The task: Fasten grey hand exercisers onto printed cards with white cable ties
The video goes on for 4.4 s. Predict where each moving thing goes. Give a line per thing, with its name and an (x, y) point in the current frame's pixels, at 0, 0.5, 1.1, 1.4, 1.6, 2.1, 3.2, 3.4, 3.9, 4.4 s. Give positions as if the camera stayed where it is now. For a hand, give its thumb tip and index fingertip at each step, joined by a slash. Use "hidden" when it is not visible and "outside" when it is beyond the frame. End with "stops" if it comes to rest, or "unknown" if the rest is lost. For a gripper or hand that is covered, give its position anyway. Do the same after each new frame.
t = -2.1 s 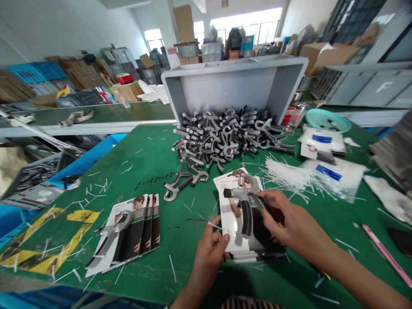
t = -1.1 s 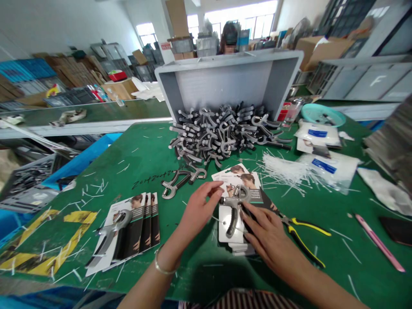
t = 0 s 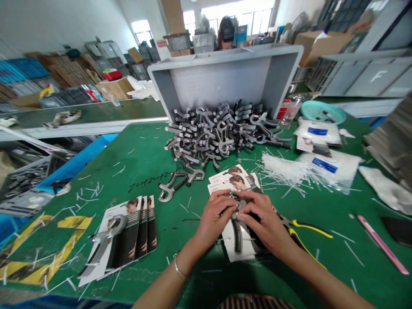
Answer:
left hand: (237, 208)/(242, 205) (238, 209)/(242, 206) (237, 210)/(242, 208) (236, 209)/(241, 208) (235, 208)/(238, 209) (242, 224)/(245, 229) (227, 251)/(231, 248) (233, 243)/(236, 243) (232, 242)/(234, 240) (233, 243)/(238, 243)
right hand: (241, 212)/(240, 216) (241, 214)/(238, 218) (241, 214)/(239, 217) (241, 211)/(239, 215) (243, 209)/(238, 207) (242, 208)/(235, 203) (246, 238)/(243, 236) (245, 245)/(245, 245) (248, 241)/(243, 242) (239, 247)/(240, 247)

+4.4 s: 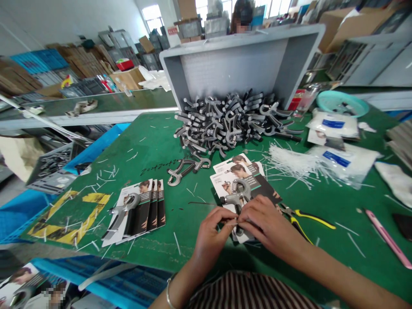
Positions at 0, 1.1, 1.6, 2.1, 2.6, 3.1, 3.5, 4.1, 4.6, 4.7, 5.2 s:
right hand: (240, 224)/(241, 225) (247, 216)/(247, 218) (244, 218)/(246, 221) (249, 219)/(250, 220) (246, 218)/(249, 221) (246, 217)/(248, 221) (246, 217)/(249, 221) (241, 219)/(243, 221) (251, 218)/(245, 215) (252, 221)/(245, 216) (249, 225)/(241, 220)

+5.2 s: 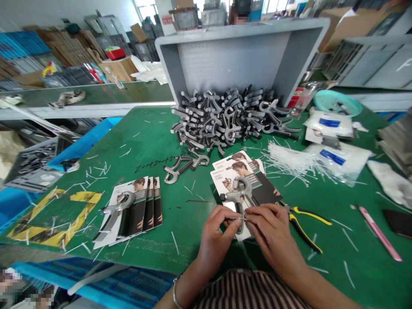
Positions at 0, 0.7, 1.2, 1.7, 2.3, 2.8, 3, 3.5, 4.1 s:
white cable tie: (243, 218) (243, 216) (235, 217) (241, 214) (240, 216) (240, 215) (240, 214) (243, 211) (245, 205)
right hand: (251, 224)/(244, 219) (249, 218)/(244, 219) (238, 222)/(236, 214) (247, 217)/(246, 217) (244, 218)/(243, 221) (244, 216)/(241, 221) (247, 216)/(243, 219) (247, 215)/(246, 217) (247, 221)/(245, 225)

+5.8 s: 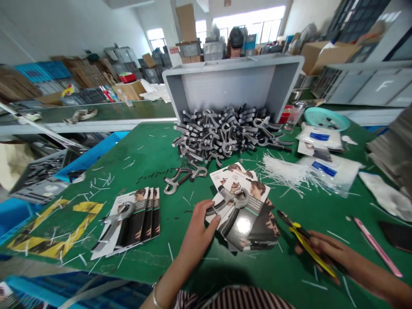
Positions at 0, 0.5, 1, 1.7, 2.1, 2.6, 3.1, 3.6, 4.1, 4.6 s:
grey hand exerciser: (232, 206) (233, 204) (231, 203) (228, 200) (229, 200) (227, 202) (226, 201) (225, 199) (187, 196) (105, 216)
printed backing card: (241, 210) (241, 209) (236, 210) (232, 206) (235, 207) (234, 208) (233, 207) (232, 207) (190, 200) (111, 215)
yellow-handled pliers: hidden (256, 227) (245, 211) (241, 201) (245, 208) (245, 204) (237, 204) (236, 205) (271, 186) (278, 209)
left hand: (217, 216)/(217, 203) (220, 214)/(223, 201) (219, 214)/(222, 202) (219, 211)/(222, 199) (218, 211)/(221, 202) (219, 209)/(222, 201) (219, 210)/(223, 200) (219, 209)/(223, 200) (172, 205)/(174, 198) (159, 214)/(154, 203)

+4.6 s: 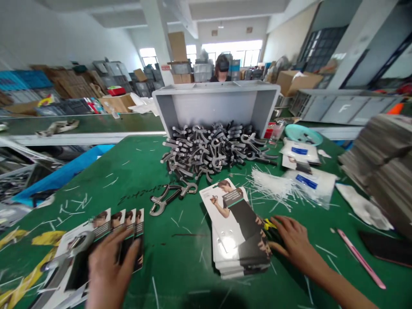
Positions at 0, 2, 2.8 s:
printed backing card: (233, 216) hidden (220, 226)
white cable tie: hidden (274, 194) (206, 200)
right hand: (268, 240)/(268, 219) (270, 184)/(267, 182) (208, 192)/(207, 195)

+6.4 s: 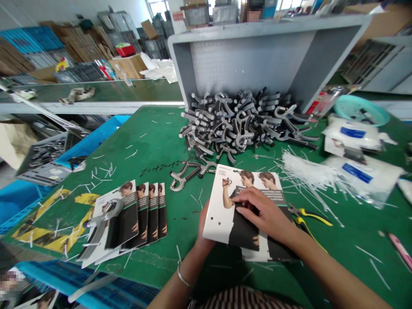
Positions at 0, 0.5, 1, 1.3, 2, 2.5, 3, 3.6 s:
printed backing card: hidden (237, 208) (240, 203) (232, 199) (243, 225) (242, 222) (255, 227) (245, 224)
white cable tie: (233, 202) (244, 201) hidden hidden hidden hidden hidden hidden
white cable tie: hidden hidden hidden (327, 202) (232, 198) (241, 190) (233, 201) (258, 174)
right hand: (240, 208)/(234, 202) (248, 195)/(248, 198) (310, 198)/(313, 201) (321, 191)/(316, 189) (238, 192)/(232, 195) (247, 185)/(242, 189) (240, 194)/(234, 187) (249, 178)/(242, 179)

